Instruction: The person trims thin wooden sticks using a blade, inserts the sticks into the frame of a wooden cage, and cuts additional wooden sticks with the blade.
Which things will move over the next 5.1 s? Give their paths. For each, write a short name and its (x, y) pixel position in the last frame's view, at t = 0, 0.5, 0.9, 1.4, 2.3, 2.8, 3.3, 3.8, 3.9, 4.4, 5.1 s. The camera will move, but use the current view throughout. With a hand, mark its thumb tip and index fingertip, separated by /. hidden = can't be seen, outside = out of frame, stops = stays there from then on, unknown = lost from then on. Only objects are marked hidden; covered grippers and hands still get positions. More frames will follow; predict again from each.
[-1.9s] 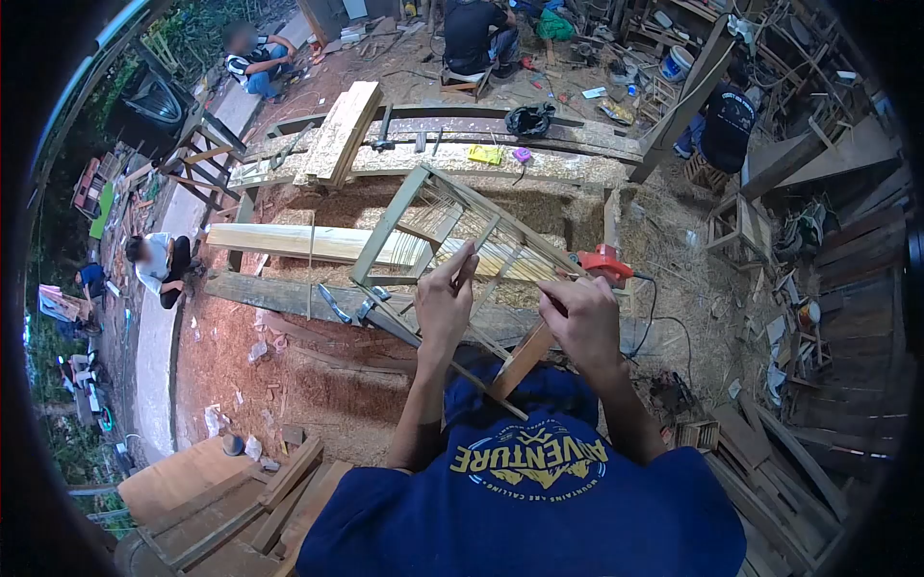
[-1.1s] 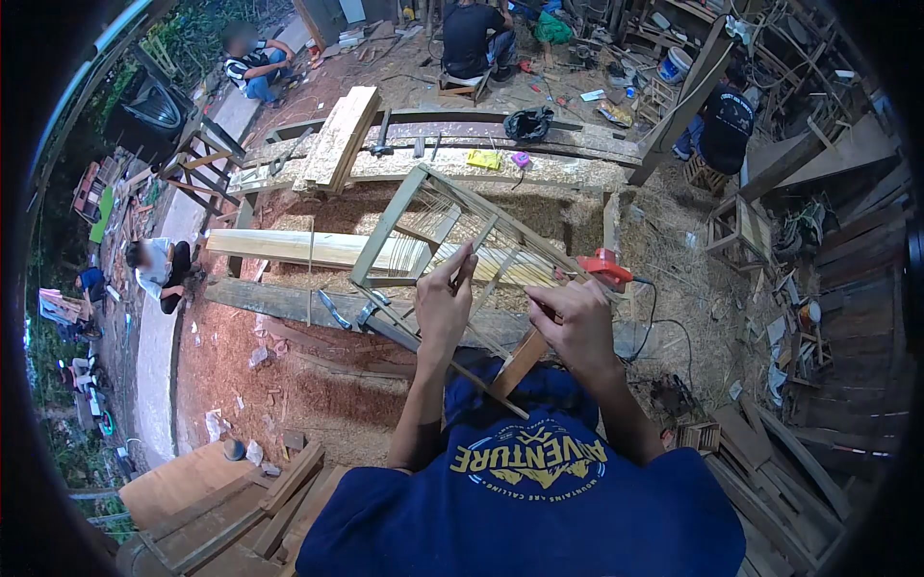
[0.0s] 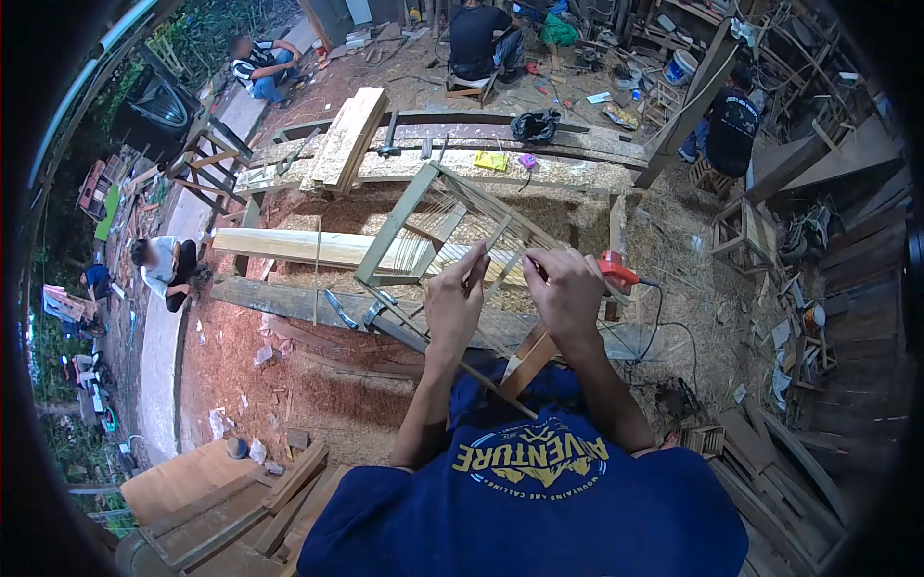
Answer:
left hand: (485, 261)/(482, 242) (491, 259)/(487, 243) (491, 259)/(486, 242) (492, 259)/(487, 241) (494, 261)/(490, 245) (496, 268)/(493, 248) (492, 273)/(489, 253) (491, 275)/(487, 255) (490, 276)/(486, 255) (495, 274)/(493, 252) (500, 280)/(499, 258)

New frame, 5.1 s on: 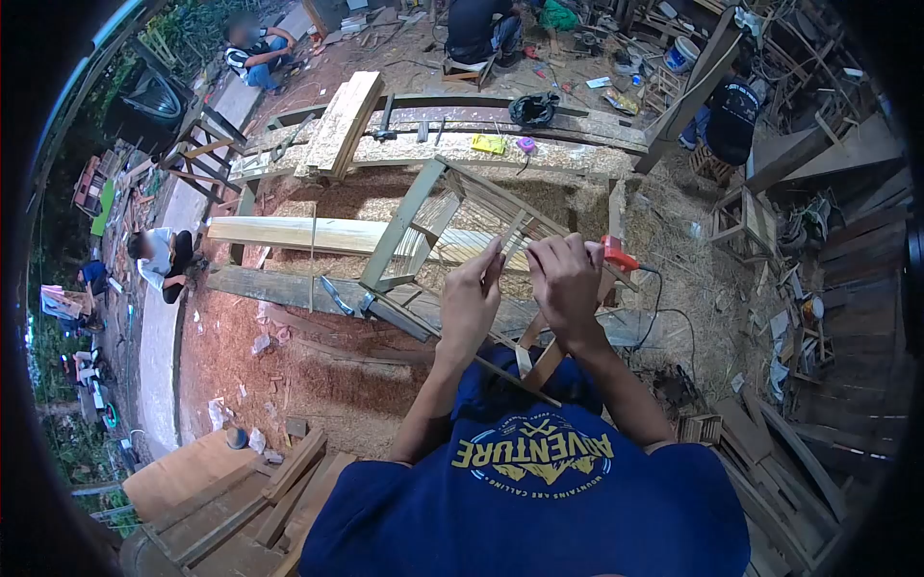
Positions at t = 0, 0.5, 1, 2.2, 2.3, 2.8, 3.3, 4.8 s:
wooden cage with thin bars: (497, 274) (498, 276) (504, 274) (538, 293) (536, 292) (542, 296) (547, 296) (558, 306)
left hand: (498, 265)/(497, 243) (503, 271)/(502, 245) (511, 272)/(511, 258) (460, 279)/(440, 250) (438, 280)/(409, 254) (431, 276)/(438, 272) (432, 270)/(438, 264) (447, 282)/(458, 273)
right hand: (532, 261)/(531, 252) (527, 259)/(527, 249) (508, 238)/(519, 232) (524, 268)/(525, 258) (522, 265)/(524, 255) (533, 284)/(529, 268) (536, 273)/(530, 261) (496, 294)/(491, 281)

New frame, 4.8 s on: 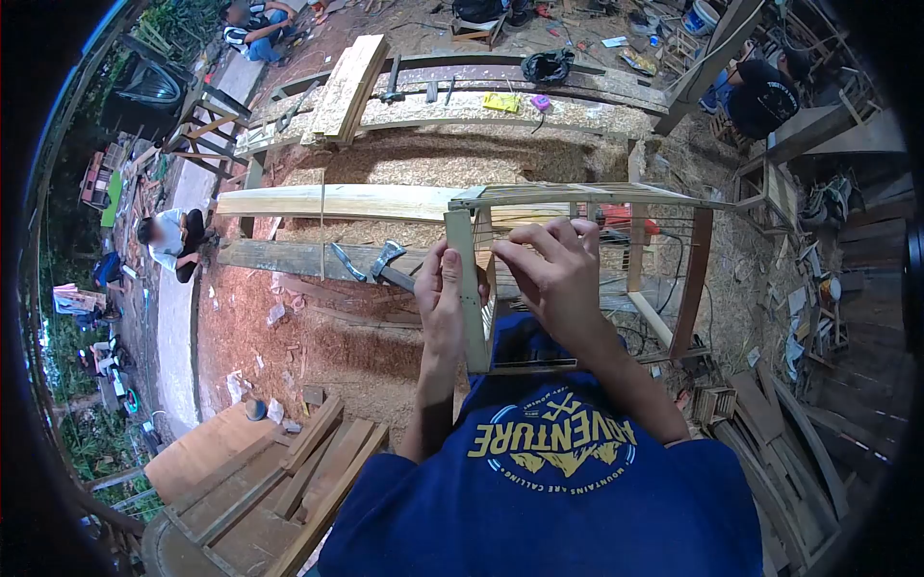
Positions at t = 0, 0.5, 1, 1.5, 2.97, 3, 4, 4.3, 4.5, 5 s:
wooden cage with thin bars: (575, 277) (575, 274) (566, 268) (521, 194) (433, 166) (431, 168) (356, 240) (346, 248) (341, 254) (333, 255)
left hand: (451, 250)/(465, 239) (457, 250)/(469, 236) (449, 241)/(464, 231) (387, 227)/(403, 226) (321, 191)/(311, 156) (321, 182)/(318, 145) (300, 151)/(308, 169) (286, 163)/(297, 175) (282, 171)/(293, 170) (275, 177)/(284, 177)
right hand: (506, 263)/(499, 248) (501, 260)/(497, 249) (495, 251)/(483, 238) (547, 173)/(560, 155) (393, 162)/(412, 158) (389, 166)/(407, 159) (335, 220)/(350, 225) (325, 206)/(337, 209) (321, 208)/(330, 204) (321, 215)/(326, 209)

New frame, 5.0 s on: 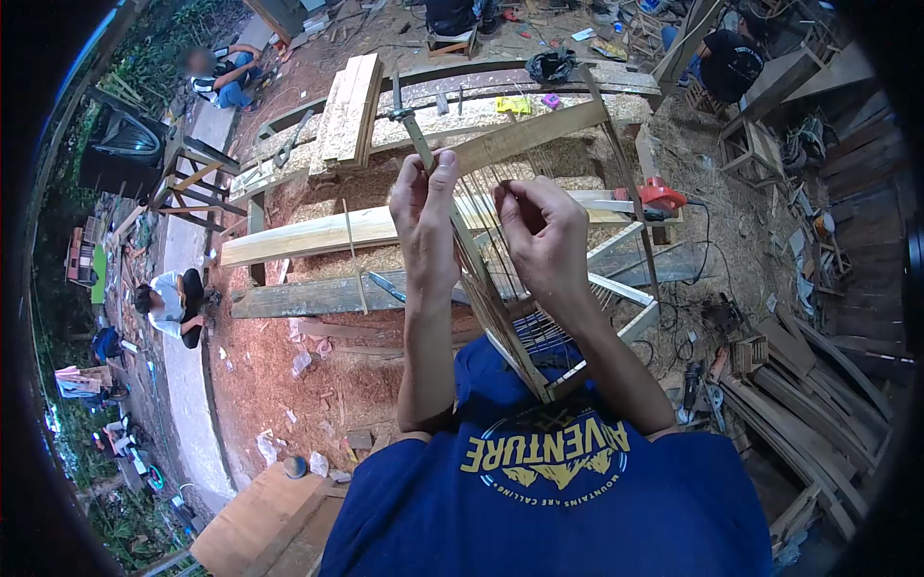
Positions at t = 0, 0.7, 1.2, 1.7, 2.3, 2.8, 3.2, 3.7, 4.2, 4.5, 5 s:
wooden cage with thin bars: (530, 242) (526, 242) (528, 243) (521, 240) (522, 246) (526, 249) (529, 253) (537, 256) stops
left hand: (439, 155)/(436, 159) (443, 155)/(453, 155) (448, 157)/(458, 158) (428, 160)/(438, 157) (444, 156)/(457, 165) (453, 159)/(464, 163) (457, 163)/(468, 179) (451, 163)/(465, 167) (459, 164)/(472, 171) stops
right hand: (505, 199)/(504, 194) (505, 197)/(505, 189) (507, 203)/(507, 193) (526, 264)/(533, 260) (532, 277)/(536, 273) (526, 273)/(536, 280) (531, 273)/(543, 281) (517, 202)/(521, 203) (513, 199)/(522, 199) (518, 199)/(525, 201) (510, 197)/(513, 200)

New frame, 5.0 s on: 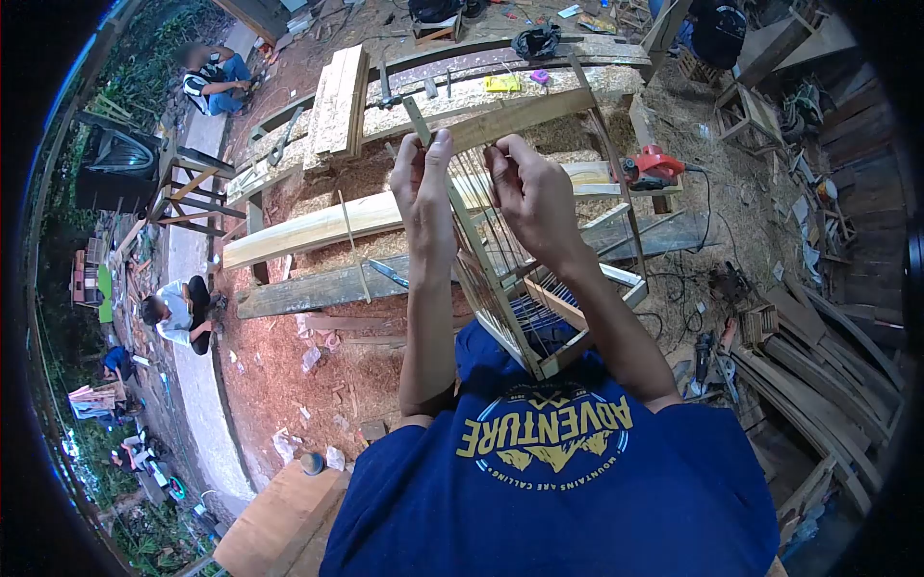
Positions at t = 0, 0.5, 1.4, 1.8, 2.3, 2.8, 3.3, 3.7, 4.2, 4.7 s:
wooden cage with thin bars: (525, 225) (519, 225) (508, 218) (508, 212) (510, 216) (508, 222) (532, 222) (572, 196) (633, 164) (676, 150)
left hand: (433, 132)/(448, 139) (437, 138)/(423, 132) (417, 139)/(429, 139) (419, 132)/(431, 145) (426, 135)/(440, 150) (417, 138)/(433, 153) (440, 135)/(455, 143) (464, 119)/(472, 119) (526, 86)/(510, 92) (585, 75)/(587, 84)
right hand: (489, 161)/(493, 164) (482, 158)/(481, 161) (497, 186)/(502, 198) (507, 230)/(515, 236) (510, 234)/(520, 244) (508, 222)/(514, 230) (527, 220)/(537, 227) (599, 227)/(609, 211) (639, 226)/(636, 228) (678, 193)/(678, 181)

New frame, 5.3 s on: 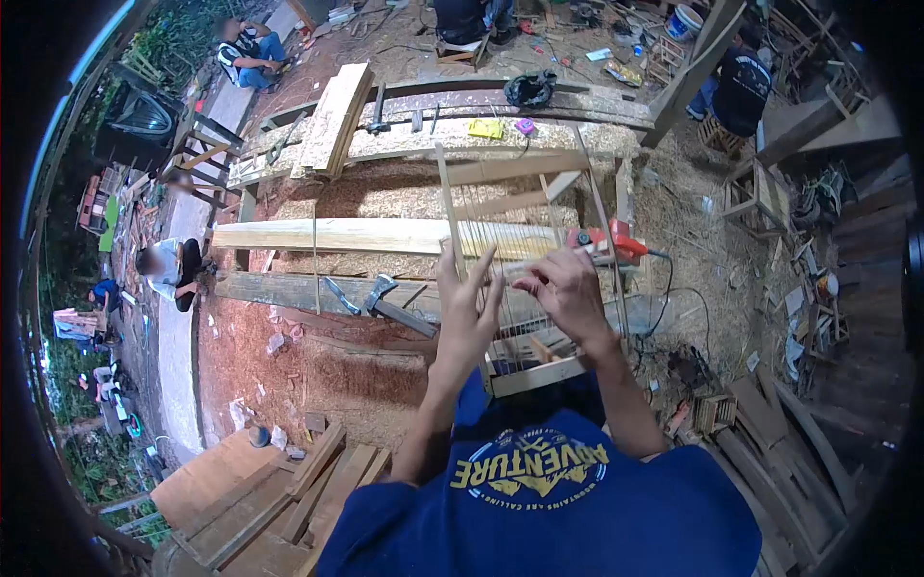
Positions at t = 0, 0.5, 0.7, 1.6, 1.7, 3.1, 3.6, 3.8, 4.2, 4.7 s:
wooden cage with thin bars: (531, 271) (514, 258) (493, 251) (486, 261) (496, 258) (489, 266) stops
knife with dark handle: (342, 297) (342, 297) (342, 297) (342, 297) (342, 297) (342, 297) (342, 297) (341, 298) (354, 297) (281, 257)
long thin wooden strip: (316, 257) (316, 257) (316, 257) (316, 257) (316, 257) (316, 257) (316, 257) (316, 257) (315, 252) (257, 229)
left hand: (502, 285)/(488, 245) (478, 301)/(462, 266) (435, 294)/(407, 279) (459, 292)/(444, 279) (474, 295)/(457, 276) (320, 315)/(328, 309) (298, 334)/(303, 330) (309, 315)/(305, 310) (316, 294)/(315, 293) (239, 311)/(248, 315)
right hand: (518, 285)/(530, 272) (494, 267)/(502, 263) (497, 231)/(497, 236) (524, 243)/(530, 236) (516, 260)/(523, 249) (342, 304)/(348, 278) (317, 329)/(321, 317) (327, 312)/(333, 301) (340, 303)/(341, 290) (236, 285)/(244, 278)

